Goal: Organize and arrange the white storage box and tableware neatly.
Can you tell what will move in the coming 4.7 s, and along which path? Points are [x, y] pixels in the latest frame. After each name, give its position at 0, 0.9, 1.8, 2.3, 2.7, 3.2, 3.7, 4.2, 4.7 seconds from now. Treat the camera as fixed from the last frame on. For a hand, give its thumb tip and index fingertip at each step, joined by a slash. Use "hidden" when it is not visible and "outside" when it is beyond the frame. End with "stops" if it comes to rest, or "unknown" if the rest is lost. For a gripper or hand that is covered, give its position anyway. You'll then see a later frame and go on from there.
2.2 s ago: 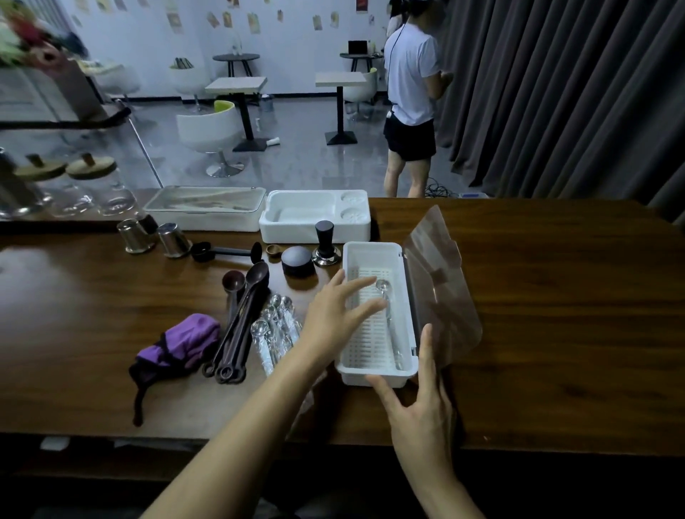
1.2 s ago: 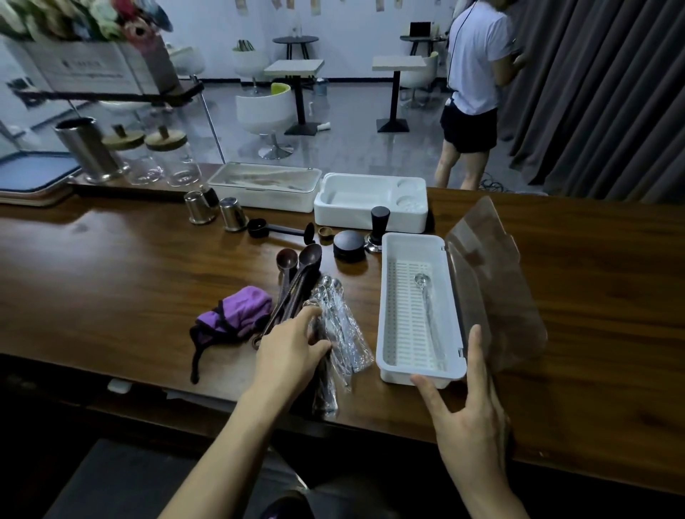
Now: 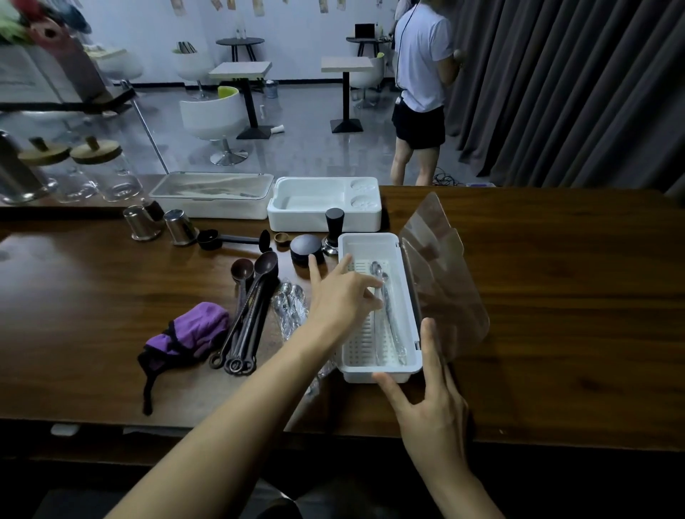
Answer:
plastic-wrapped metal spoon: [385, 311] [366, 317] [366, 317] [366, 317] [366, 317] [366, 317] [375, 309] [373, 313] [370, 320]
plastic-wrapped metal spoon: hidden [291, 348] [326, 298] [358, 303] [355, 307] [353, 312] [352, 306] stops
left hand: [381, 293]/[380, 279] [302, 317]/[284, 294] [339, 271]/[334, 242] [363, 281]/[359, 252] [355, 290]/[353, 275] [367, 324]/[358, 304] [374, 310]/[359, 290] [380, 317]/[364, 297] [381, 293]/[375, 270]
right hand: [376, 377]/[429, 318] [372, 373]/[424, 320] [366, 376]/[414, 317] stops

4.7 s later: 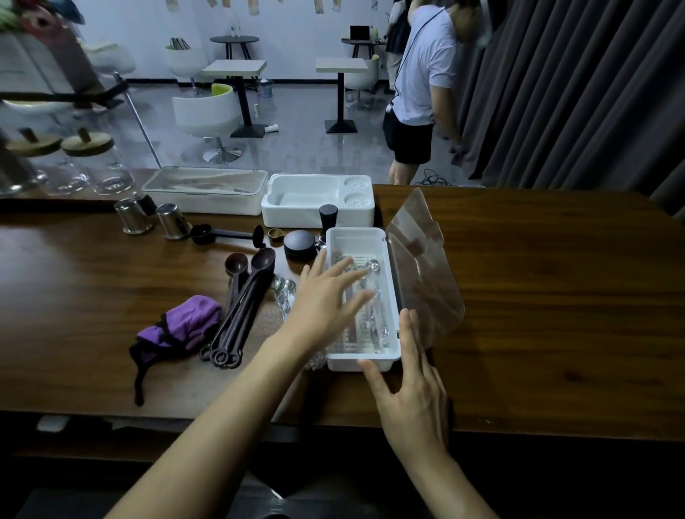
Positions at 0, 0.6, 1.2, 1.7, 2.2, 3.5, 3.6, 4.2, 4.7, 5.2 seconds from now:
plastic-wrapped metal spoon: [290, 334] [290, 334] [292, 332] [285, 329] [283, 324] [307, 300] [306, 300] [309, 280] [352, 297] [342, 303]
left hand: [373, 287]/[368, 265] [306, 315]/[291, 287] [297, 313]/[286, 285] [297, 318]/[294, 290] [290, 313]/[290, 286] [323, 289]/[308, 286] [321, 290]/[312, 282] [321, 273]/[320, 256] [362, 286]/[354, 271] [360, 309]/[343, 283]

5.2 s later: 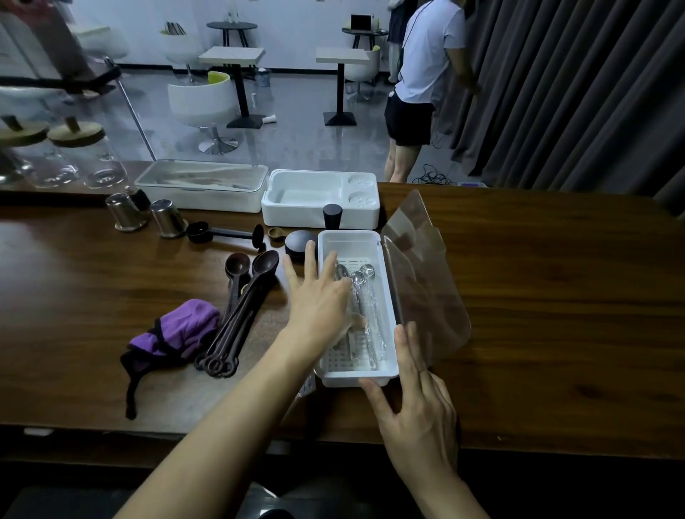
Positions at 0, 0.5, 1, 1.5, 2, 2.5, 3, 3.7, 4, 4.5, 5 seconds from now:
plastic-wrapped metal spoon: [347, 310] [332, 313] [332, 313] [332, 313] [332, 313] [332, 313] [332, 313] hidden hidden hidden hidden
plastic-wrapped metal spoon: [307, 383] [307, 383] [307, 383] [291, 354] [294, 335] [274, 337] [296, 309] [370, 316] [361, 318] [358, 318] [353, 317]
left hand: [365, 316]/[348, 288] [369, 286]/[350, 257] [310, 328]/[303, 305] [306, 325]/[300, 289] [293, 328]/[294, 295] [275, 322]/[292, 297] [304, 288]/[297, 258] [356, 302]/[358, 276] [353, 305]/[353, 286] [351, 302]/[364, 279] [345, 301]/[347, 284]

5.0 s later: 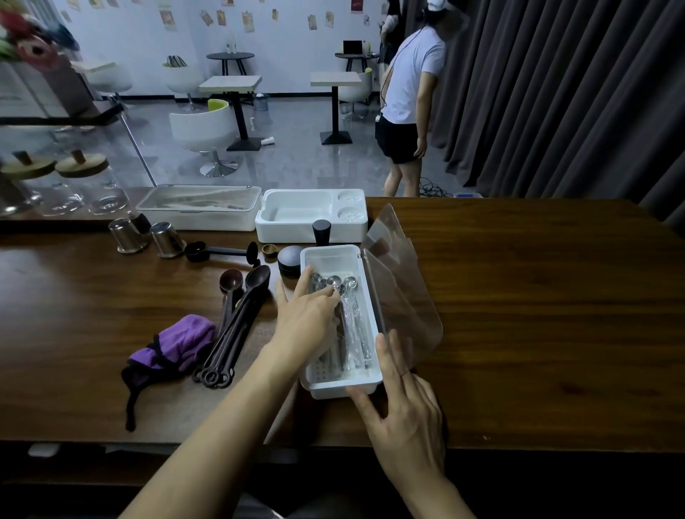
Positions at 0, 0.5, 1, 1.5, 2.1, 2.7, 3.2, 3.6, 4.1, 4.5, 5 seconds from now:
white storage box with clear hinged lid: [339, 320] [335, 325] [334, 327] [318, 335] [323, 331] [357, 335] [422, 282] [452, 215] [433, 208] stops
left hand: [334, 311]/[337, 295] [339, 300]/[323, 269] [317, 312]/[300, 274] [286, 305]/[285, 263] [287, 304]/[300, 279] [312, 322]/[305, 282] [371, 283]/[351, 249] [412, 217]/[391, 196] [411, 210]/[379, 195] [413, 209]/[381, 195] [412, 243]/[387, 206]
right hand: [353, 388]/[385, 334] [350, 393]/[383, 335] [388, 360]/[421, 313] [358, 368]/[357, 335] [323, 412]/[314, 379] [415, 390]/[411, 387] [476, 306]/[501, 292] [496, 224]/[516, 215] [470, 213]/[486, 205] [474, 213]/[485, 204] [475, 213]/[494, 201]

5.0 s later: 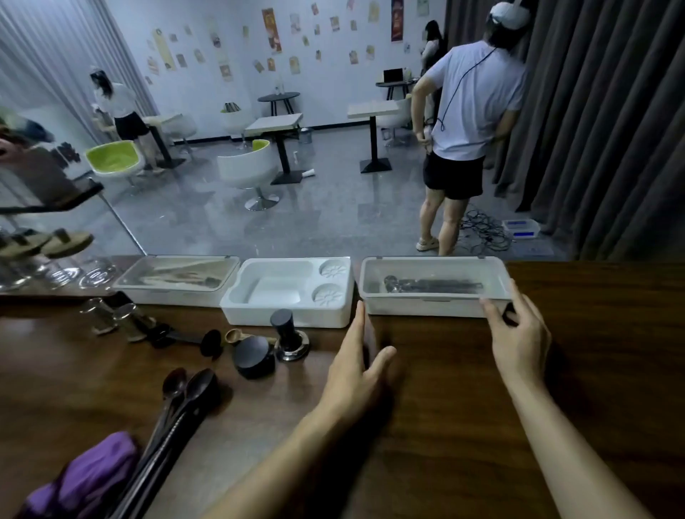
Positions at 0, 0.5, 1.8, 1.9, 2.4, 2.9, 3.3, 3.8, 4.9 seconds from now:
white compartment tray: [289, 291] [289, 291] [290, 290] [289, 288] [272, 264] [270, 341] [288, 477] [271, 496] [267, 496]
left hand: [391, 346]/[360, 296] [220, 315]/[208, 292] [238, 302]/[231, 306] [238, 304]/[226, 309] [208, 283]/[210, 273] [181, 385]/[178, 353] outside/[176, 502] outside/[151, 506] outside/[154, 463]
right hand: [483, 299]/[513, 282] [375, 307]/[394, 283] [316, 303]/[351, 286] [317, 302]/[346, 285] [303, 286]/[331, 266] [312, 391]/[356, 352] outside/[389, 510] outside [269, 333]/[280, 326]

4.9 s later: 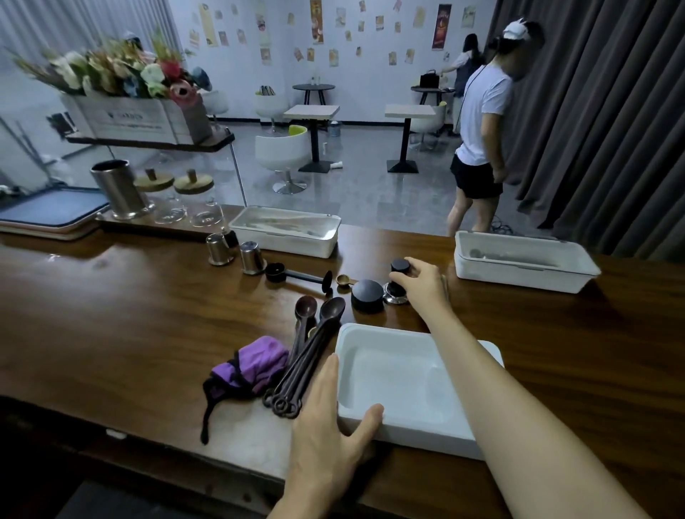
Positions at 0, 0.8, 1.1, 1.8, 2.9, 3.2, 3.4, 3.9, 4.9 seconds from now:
black-handled coffee tamper: [398, 281] [480, 334] [487, 349] hidden [485, 347] stops
round black coffee distributor: [367, 295] [367, 295] [367, 295] [367, 295] [367, 295] [366, 296] [367, 294] [372, 291] [489, 399]
right hand: [392, 275]/[398, 271] [473, 324]/[478, 313] [483, 342]/[487, 329] [426, 301]/[442, 274] [385, 306]/[402, 279] [364, 296]/[375, 280] [359, 300]/[372, 287] [360, 296]/[375, 286] [482, 414]/[500, 365]

